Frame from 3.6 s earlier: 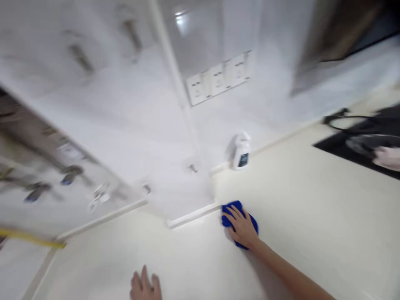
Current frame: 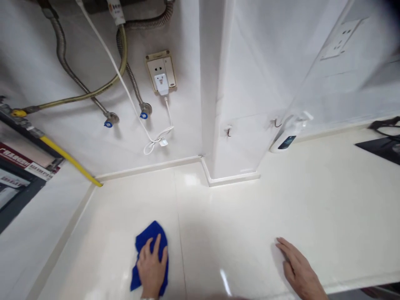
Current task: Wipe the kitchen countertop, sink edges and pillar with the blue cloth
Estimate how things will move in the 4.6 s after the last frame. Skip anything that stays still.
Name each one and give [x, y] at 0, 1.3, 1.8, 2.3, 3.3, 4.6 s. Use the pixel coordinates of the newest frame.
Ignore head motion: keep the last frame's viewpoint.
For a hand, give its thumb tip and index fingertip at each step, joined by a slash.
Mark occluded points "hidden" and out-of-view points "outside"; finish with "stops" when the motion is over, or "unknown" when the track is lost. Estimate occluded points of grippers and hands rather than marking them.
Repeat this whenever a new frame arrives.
blue cloth: [151, 257] [186, 175] [196, 187] [243, 241] [168, 238] [333, 234]
left hand: [163, 249]/[159, 235] [195, 169]/[191, 164] [207, 185]/[205, 177] [264, 260]/[260, 235] [187, 248]/[183, 231] [190, 214]/[180, 204]

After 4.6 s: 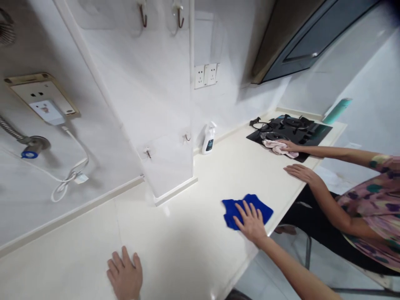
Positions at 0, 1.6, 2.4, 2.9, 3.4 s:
blue cloth: [248, 213] [270, 211] [187, 294] [267, 219] [214, 197]
left hand: [136, 256]/[123, 248] [141, 252]/[128, 241] [140, 253]/[127, 244] [136, 254]/[124, 248] outside/[100, 299]
right hand: [235, 217]/[236, 204] [258, 214]/[260, 203] outside/[175, 297] [256, 221]/[255, 209] [202, 199]/[206, 190]

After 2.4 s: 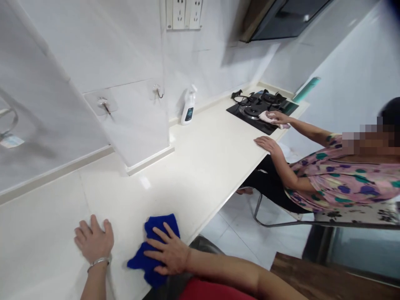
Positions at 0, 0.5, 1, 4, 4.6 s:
blue cloth: [156, 247] [231, 182] [188, 167] [189, 174] [169, 186]
left hand: [108, 222]/[93, 215] [103, 224]/[90, 219] [83, 268]/[65, 267] [140, 199]/[130, 193] [148, 205]/[142, 200]
right hand: [155, 273]/[145, 251] [222, 184]/[223, 175] [176, 168]/[180, 160] [190, 185]/[178, 178] [165, 192]/[162, 177]

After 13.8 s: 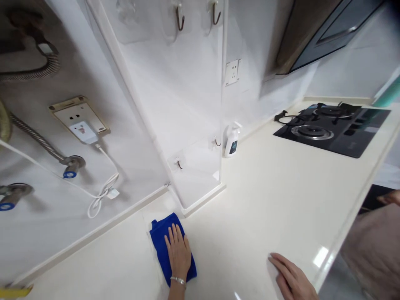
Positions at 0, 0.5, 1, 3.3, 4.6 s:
blue cloth: [173, 248] [166, 209] [166, 212] [171, 217] [199, 256]
left hand: [186, 237]/[179, 224] [174, 201]/[172, 194] [172, 208]/[171, 199] [174, 207]/[174, 201] [204, 244]/[201, 229]

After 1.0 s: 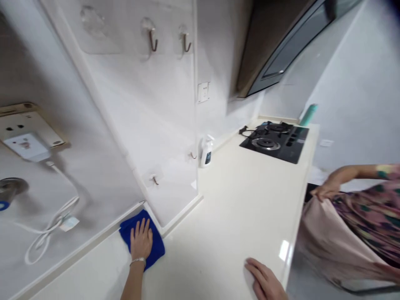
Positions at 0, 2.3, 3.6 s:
blue cloth: [142, 239] [148, 244] [181, 290]
left hand: [149, 233]/[148, 222] [151, 232]/[152, 224] [185, 273]/[182, 253]

